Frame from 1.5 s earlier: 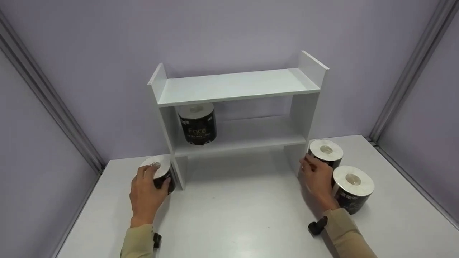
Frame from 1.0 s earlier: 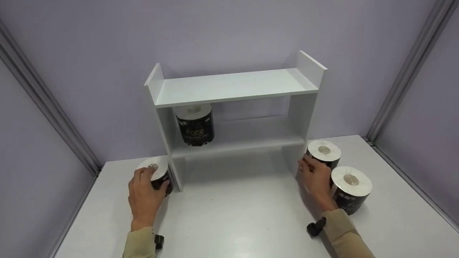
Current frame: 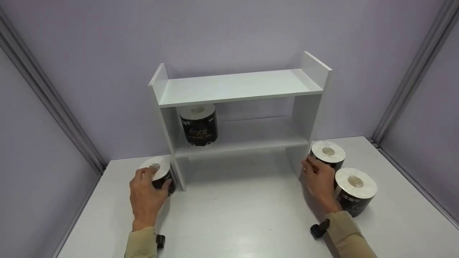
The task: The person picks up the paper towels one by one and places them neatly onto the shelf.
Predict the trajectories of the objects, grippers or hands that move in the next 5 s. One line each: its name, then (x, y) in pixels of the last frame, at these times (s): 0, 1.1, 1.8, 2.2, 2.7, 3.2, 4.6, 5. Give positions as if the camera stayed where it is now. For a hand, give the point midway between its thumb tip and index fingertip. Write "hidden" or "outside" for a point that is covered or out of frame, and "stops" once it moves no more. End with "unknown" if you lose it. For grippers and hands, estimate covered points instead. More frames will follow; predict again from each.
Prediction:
black-wrapped paper roll: (158, 176) (158, 176) (156, 174) (155, 172) (153, 173) (152, 171) (151, 168) (157, 171)
left hand: (166, 173) (165, 172) (164, 170) (162, 169) (161, 169) (160, 167) (161, 164) (166, 167)

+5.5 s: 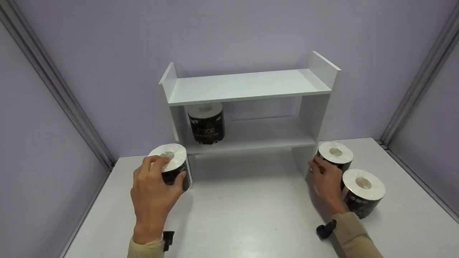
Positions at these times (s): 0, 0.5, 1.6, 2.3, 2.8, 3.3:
black-wrapped paper roll: (170, 168) (175, 168) (193, 170) (199, 166) (201, 164) (203, 162)
left hand: (179, 165) (184, 165) (201, 169) (206, 166) (209, 164) (211, 161)

